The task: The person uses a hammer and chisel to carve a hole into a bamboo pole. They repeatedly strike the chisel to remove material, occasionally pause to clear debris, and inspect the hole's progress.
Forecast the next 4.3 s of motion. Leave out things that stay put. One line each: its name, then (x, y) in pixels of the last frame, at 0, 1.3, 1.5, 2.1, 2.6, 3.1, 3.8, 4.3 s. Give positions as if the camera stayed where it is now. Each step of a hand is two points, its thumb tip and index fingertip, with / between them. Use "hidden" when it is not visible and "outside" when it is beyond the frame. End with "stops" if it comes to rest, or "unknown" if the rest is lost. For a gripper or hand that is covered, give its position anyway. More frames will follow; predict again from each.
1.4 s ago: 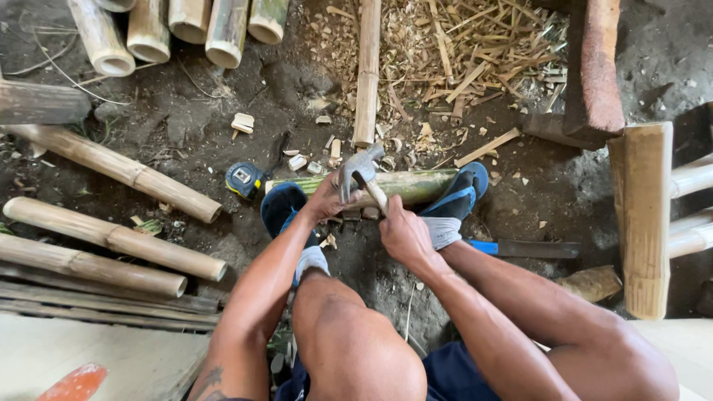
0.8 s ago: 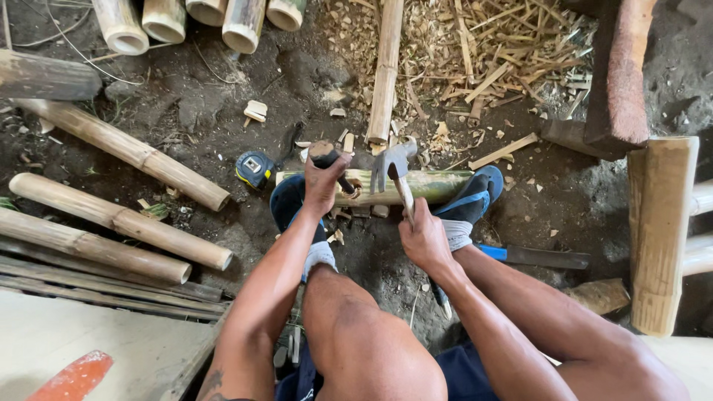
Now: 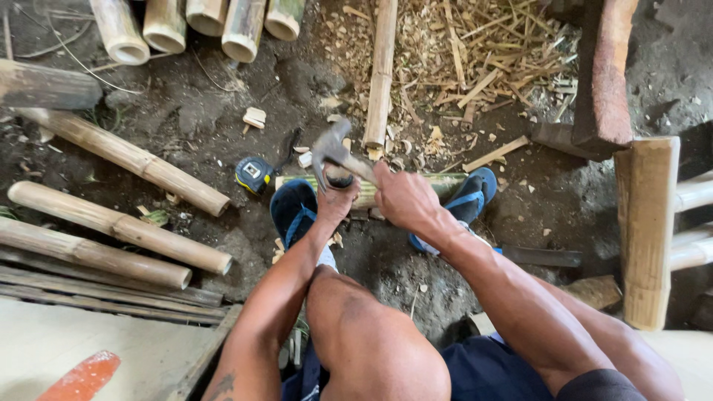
claw hammer: (354, 164) (372, 184) (393, 175) (408, 175) (407, 176) (399, 183) (407, 193) (418, 199)
wooden-handled chisel: (339, 179) (341, 186) (346, 182) (344, 164) (363, 183) (364, 180) (342, 167) (359, 195)
left hand: (360, 180)/(347, 164) (364, 195)/(342, 170) (358, 197)/(344, 169) (359, 169)/(337, 143) (381, 203)/(373, 169) (375, 200)/(368, 172) (354, 173)/(343, 167) (370, 207)/(363, 184)
right hand: (383, 190)/(387, 182) (389, 210)/(395, 195) (399, 201)/(404, 190) (410, 204)/(412, 198) (411, 211)/(418, 203) (402, 212)/(414, 194) (408, 221)/(411, 215) (413, 222)/(422, 215)

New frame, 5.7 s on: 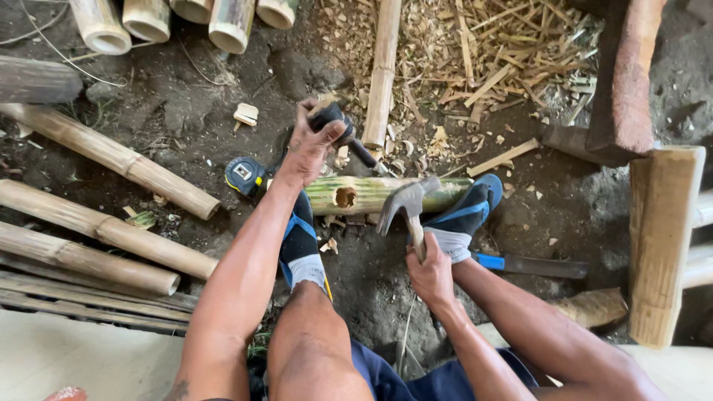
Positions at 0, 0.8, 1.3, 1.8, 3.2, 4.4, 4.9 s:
claw hammer: (412, 221) (403, 261) (374, 250) (390, 255) (387, 255) (359, 263) (348, 239)
wooden-handled chisel: (348, 136) (356, 224) (350, 213) (355, 219) (339, 222) (332, 220) (337, 206)
left hand: (339, 129)/(325, 106) (363, 241)/(377, 226) (361, 234)/(369, 222) (354, 250)/(372, 229) (345, 245)/(352, 233) (335, 236)/(349, 218) (340, 228)/(350, 201)
right hand: (411, 247)/(418, 240) (398, 275)/(409, 272) (375, 258)/(387, 248) (390, 266)/(396, 265) (389, 269)/(396, 271) (363, 275)/(384, 272) (353, 252)/(372, 252)

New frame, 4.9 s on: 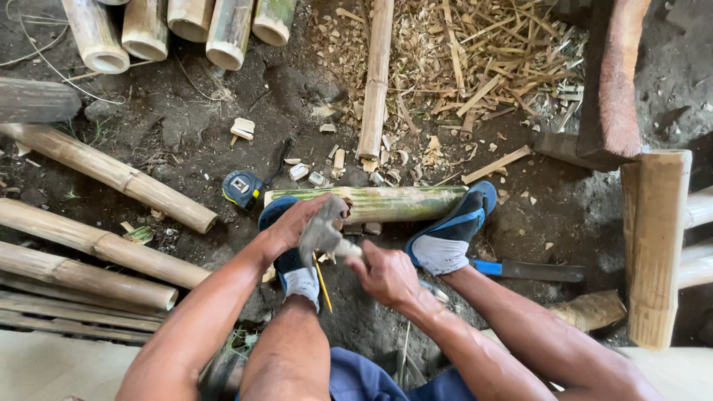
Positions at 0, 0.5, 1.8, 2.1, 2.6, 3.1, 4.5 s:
claw hammer: (343, 246) (395, 215) (362, 275) (363, 265) (376, 270) (370, 282) (406, 241)
wooden-handled chisel: (332, 214) (350, 218) (342, 225) (339, 220) (341, 227) (344, 227) (350, 246)
left hand: (336, 235)/(345, 208) (348, 228)/(357, 205) (345, 236)/(366, 237) (343, 235)/(364, 233) (333, 245)/(357, 241) (345, 250)/(358, 232) (348, 250)/(358, 246)
right hand: (349, 260)/(368, 259) (398, 232)/(402, 233) (367, 290)/(389, 291) (368, 278)/(389, 281) (381, 285)/(394, 278) (372, 294)/(393, 292) (408, 258)/(412, 264)

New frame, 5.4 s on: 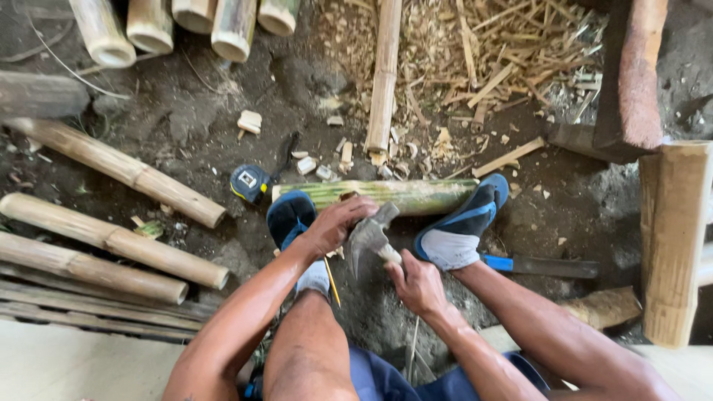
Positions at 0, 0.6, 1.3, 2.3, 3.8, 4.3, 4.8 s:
claw hammer: (384, 250) (369, 208) (411, 225) (374, 261) (400, 195) (407, 196) (408, 198)
wooden-handled chisel: (350, 209) (355, 214) (361, 218) (338, 216) (364, 165) (346, 192) (325, 164)
left hand: (362, 223)/(377, 211) (361, 207)/(370, 186) (363, 232)/(375, 214) (341, 235)/(352, 219) (373, 179)/(374, 166) (355, 202)/(347, 177) (340, 172)/(325, 147)
right hand: (390, 263)/(402, 266) (374, 223)/(386, 225) (413, 239)/(418, 248) (379, 276)/(400, 275) (403, 211)/(412, 220) (406, 211)/(416, 227) (406, 212)/(411, 232)

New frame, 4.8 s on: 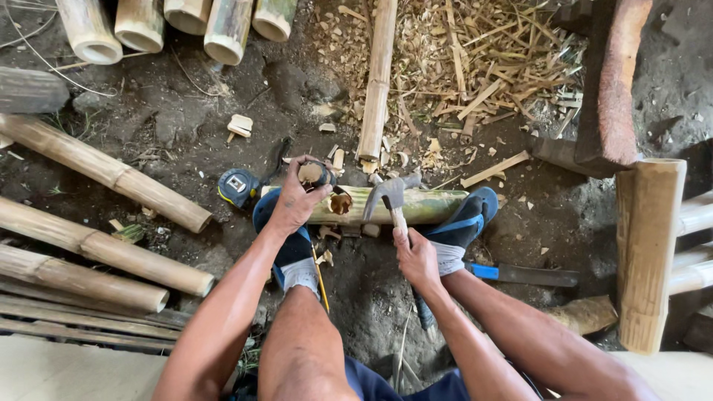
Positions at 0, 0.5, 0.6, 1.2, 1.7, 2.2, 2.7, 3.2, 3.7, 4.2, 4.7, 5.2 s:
claw hammer: (398, 214) (403, 209) (402, 209) (358, 194) (385, 190) (399, 198) (399, 209) (406, 203) (386, 197) (390, 209) (411, 207) (395, 226)
wooden-handled chisel: (316, 178) (311, 178) (315, 180) (336, 202) (344, 186) (351, 196) (333, 173) (351, 188) (357, 186) (329, 171) (358, 208) (345, 192)
left hand: (331, 186)/(318, 161) (328, 193)/(316, 167) (330, 194)/(322, 168) (352, 207)/(352, 182) (350, 189)/(354, 172) (354, 205)/(359, 186) (346, 187)/(340, 161) (356, 208)/(363, 169) (363, 186)/(372, 178) (346, 187)/(341, 158) (356, 229)/(368, 203) (354, 212)/(362, 188)
right hand: (395, 228)/(399, 247) (400, 223)/(403, 244) (400, 223)/(404, 242) (369, 211)/(383, 211) (390, 215)/(396, 210) (401, 214)/(402, 231) (403, 223)/(405, 239) (406, 220)/(406, 235) (385, 212)/(389, 203) (391, 225)/(396, 245) (410, 228)/(410, 240) (396, 243)/(403, 247)

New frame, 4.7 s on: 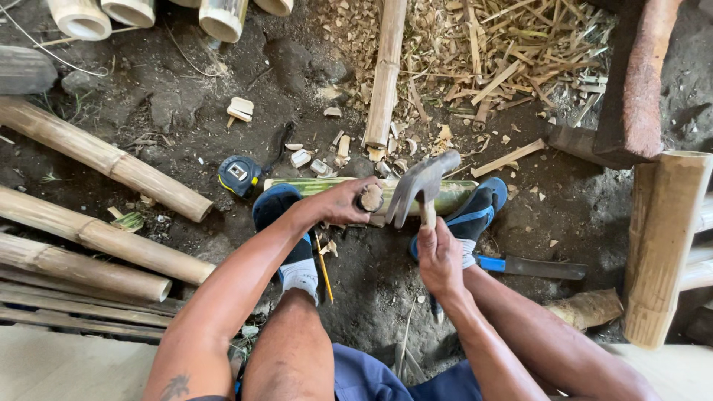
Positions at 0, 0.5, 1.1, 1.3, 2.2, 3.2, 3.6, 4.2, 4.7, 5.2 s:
claw hammer: (427, 204) (408, 222) (404, 226) (399, 224) (397, 214) (390, 258) (367, 245) (413, 222) (387, 265) (367, 250)
wooden-handled chisel: (369, 199) (356, 183) (368, 201) (370, 202) (349, 191) (348, 218) (349, 201) (342, 230) (342, 226) (342, 211)
left hand: (366, 221)/(380, 194) (365, 204)/(375, 179) (372, 229)/(387, 184) (368, 229)/(389, 188) (356, 208)/(369, 183) (349, 231)/(365, 219) (351, 212)/(367, 193) (346, 250)/(355, 233) (344, 239)/(352, 224) (346, 231)/(356, 211)
right hand: (425, 226)/(423, 237) (409, 241)/(416, 244) (406, 245)/(411, 250) (392, 240)/(400, 244) (396, 229)/(403, 241) (390, 274)/(409, 274) (368, 262)/(383, 255) (413, 237)/(421, 248) (392, 282)/(408, 283) (372, 267)/(392, 269)

